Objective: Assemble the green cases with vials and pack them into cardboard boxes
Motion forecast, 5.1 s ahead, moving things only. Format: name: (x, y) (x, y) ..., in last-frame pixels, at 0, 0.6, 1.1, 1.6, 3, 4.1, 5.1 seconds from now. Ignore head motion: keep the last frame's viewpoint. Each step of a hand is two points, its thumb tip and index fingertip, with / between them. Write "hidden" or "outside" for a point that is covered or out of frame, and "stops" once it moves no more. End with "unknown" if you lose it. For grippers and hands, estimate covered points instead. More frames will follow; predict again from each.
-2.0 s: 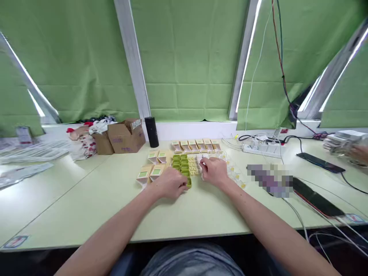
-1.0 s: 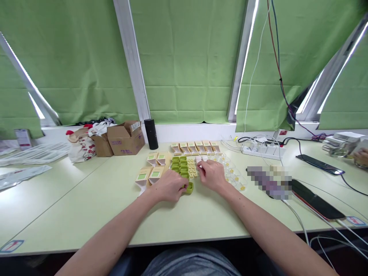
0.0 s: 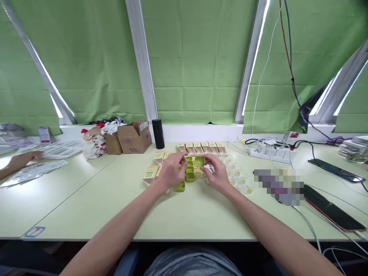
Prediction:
green plastic case: (198, 162) (198, 163) (198, 161) (197, 161) (198, 163) (190, 159) (190, 159)
left hand: (184, 163)/(188, 157) (192, 167)/(197, 159) (190, 166)/(195, 158) (192, 163)/(192, 159) (193, 168)/(195, 156) (190, 165)/(187, 155) (190, 165)/(187, 155)
right hand: (203, 167)/(202, 157) (200, 168)/(202, 159) (200, 165)/(202, 157) (199, 169)/(201, 154) (202, 169)/(199, 159) (202, 179)/(202, 184) (204, 171)/(201, 173)

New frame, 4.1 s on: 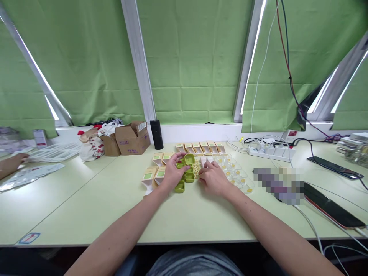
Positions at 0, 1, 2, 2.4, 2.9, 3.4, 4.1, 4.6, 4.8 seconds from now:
green plastic case: (189, 159) (189, 159) (193, 161) (193, 162) (195, 163) (196, 166) stops
small pale yellow vial: hidden hidden (206, 160) (204, 159) (203, 162) (200, 166) hidden hidden hidden
left hand: (189, 165)/(186, 155) (190, 165)/(186, 155) (192, 168)/(190, 157) (192, 168)/(190, 157) (193, 170)/(192, 158) (194, 173)/(196, 161) (196, 174)/(198, 163) stops
right hand: (202, 180)/(202, 184) (204, 171)/(201, 173) (207, 155)/(207, 162) (205, 158)/(205, 157) (204, 163)/(202, 161) (202, 166)/(198, 167) (202, 167)/(199, 170) stops

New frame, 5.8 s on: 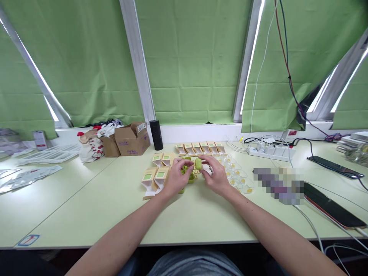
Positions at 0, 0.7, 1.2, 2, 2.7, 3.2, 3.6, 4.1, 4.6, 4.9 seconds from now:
right hand: (201, 169)/(198, 158) (201, 171)/(197, 161) (200, 171)/(197, 160) (200, 170)/(198, 160) (203, 169)/(200, 158) (201, 171)/(197, 161) (201, 171)/(196, 168) stops

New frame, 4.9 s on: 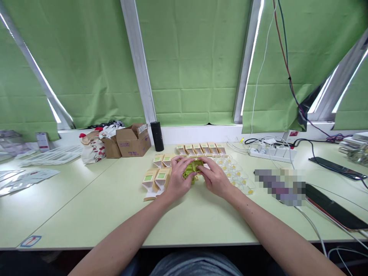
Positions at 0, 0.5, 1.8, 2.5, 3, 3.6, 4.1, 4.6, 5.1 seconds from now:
green plastic case: (197, 166) (197, 165) (197, 164) (197, 166) (189, 163) (188, 161) (189, 161) (190, 162) (190, 164)
white plastic insert: hidden hidden hidden hidden (210, 181) (210, 181) (207, 158) (205, 161) (206, 163)
left hand: (194, 171)/(195, 160) (195, 171)/(195, 160) (193, 165)/(192, 162) (193, 173)/(199, 161) (190, 170)/(187, 158) (192, 168)/(185, 157) (192, 168)/(186, 157) stops
right hand: (202, 171)/(195, 170) (202, 171)/(194, 167) (199, 171)/(201, 162) (198, 172)/(199, 160) (213, 171)/(211, 172) (213, 183)/(210, 179) (209, 158)/(208, 161) (206, 162)/(206, 162) (205, 166)/(207, 159)

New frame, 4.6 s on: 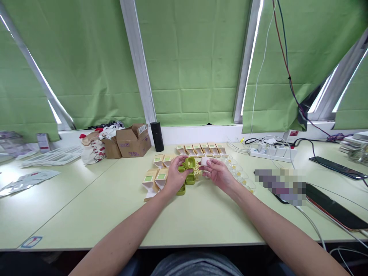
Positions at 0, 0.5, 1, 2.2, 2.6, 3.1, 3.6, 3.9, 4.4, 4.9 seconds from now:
white plastic insert: (205, 161) (207, 163) (204, 162) (200, 167) (200, 167) (200, 166) (198, 165) (197, 166) (198, 169) (198, 170)
left hand: (191, 169)/(188, 158) (191, 170)/(188, 159) (191, 172)/(189, 160) (193, 174)/(194, 163) (194, 175)/(194, 164) (197, 172)/(196, 161) (196, 171)/(193, 157) (197, 171)/(195, 158) stops
right hand: (206, 162)/(206, 162) (205, 166)/(207, 159) (204, 166)/(203, 160) (199, 168)/(199, 168) (198, 168)/(196, 161) (198, 167)/(197, 164) (198, 171)/(199, 165) (199, 172)/(199, 166) (200, 174)/(194, 166) (200, 173)/(193, 167)

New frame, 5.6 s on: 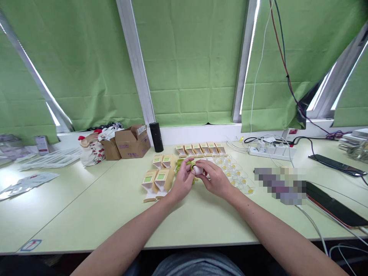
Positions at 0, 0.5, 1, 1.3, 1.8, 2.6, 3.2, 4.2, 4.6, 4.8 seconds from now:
green plastic case: (193, 165) (193, 167) (193, 167) (201, 167) (197, 165) (197, 166) (195, 162) (188, 158) (186, 156) (184, 156)
white plastic insert: (198, 169) (196, 170) (196, 169) (197, 167) (201, 162) (204, 164) (200, 163) (191, 161) (189, 160) (187, 159)
clear cap with yellow sticker: hidden hidden hidden hidden hidden hidden hidden (234, 188) (198, 162) (197, 160)
left hand: (197, 169)/(195, 160) (201, 170)/(200, 162) (201, 169)/(200, 161) (201, 169)/(199, 160) (194, 167)/(191, 159) (195, 171)/(199, 158) (199, 165)/(195, 166) (189, 158)/(189, 166) (186, 157)/(187, 165) (184, 156)/(186, 164)
right hand: (200, 173)/(194, 166) (200, 174)/(194, 168) (200, 173)/(194, 168) (201, 174)/(196, 162) (198, 171)/(201, 160) (202, 161)/(200, 168) (201, 164)/(200, 170) (243, 189)/(240, 195) (199, 165)/(204, 160) (200, 157)/(204, 157)

